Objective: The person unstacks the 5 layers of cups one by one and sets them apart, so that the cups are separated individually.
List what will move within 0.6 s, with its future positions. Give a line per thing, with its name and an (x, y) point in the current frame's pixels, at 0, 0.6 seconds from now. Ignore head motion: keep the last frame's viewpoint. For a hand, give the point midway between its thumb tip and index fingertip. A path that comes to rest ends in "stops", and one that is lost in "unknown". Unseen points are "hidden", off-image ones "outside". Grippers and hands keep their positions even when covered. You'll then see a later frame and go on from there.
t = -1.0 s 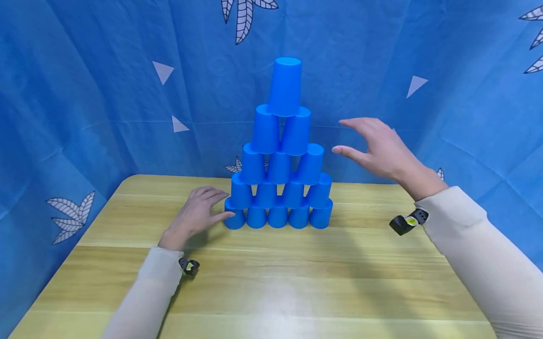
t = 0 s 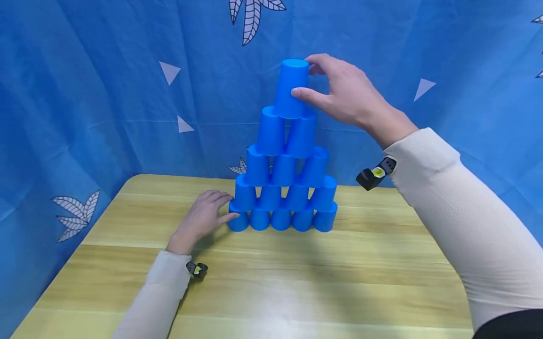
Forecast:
right hand: (302, 77) (293, 69)

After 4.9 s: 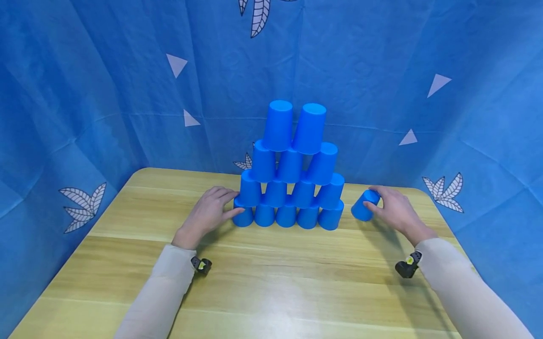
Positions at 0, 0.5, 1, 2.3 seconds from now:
right hand: (367, 194) (365, 190) (368, 162) (309, 112)

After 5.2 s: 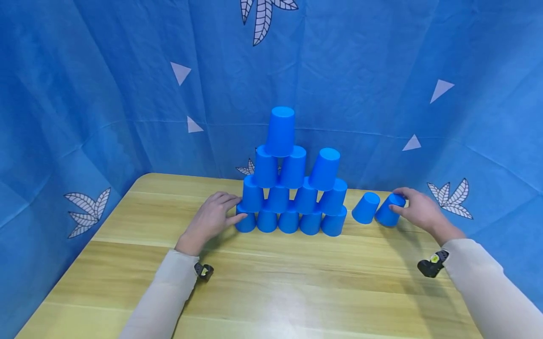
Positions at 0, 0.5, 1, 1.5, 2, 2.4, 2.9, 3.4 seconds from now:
right hand: (391, 198) (386, 201) (383, 190) (369, 171) (340, 146) (313, 127) (286, 114) (281, 115)

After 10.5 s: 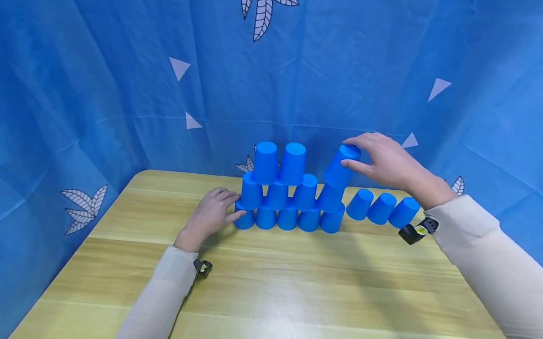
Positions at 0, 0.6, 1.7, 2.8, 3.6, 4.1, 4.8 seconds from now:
blue plastic cup: (342, 166) (383, 174) (443, 194) (428, 218) stops
right hand: (344, 155) (386, 162) (447, 182) (428, 207) (421, 195) (390, 173) (329, 157)

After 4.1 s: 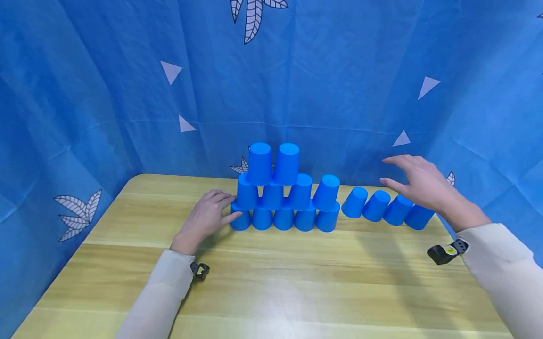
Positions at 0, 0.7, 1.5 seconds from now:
right hand: (382, 172) (322, 157) (286, 152)

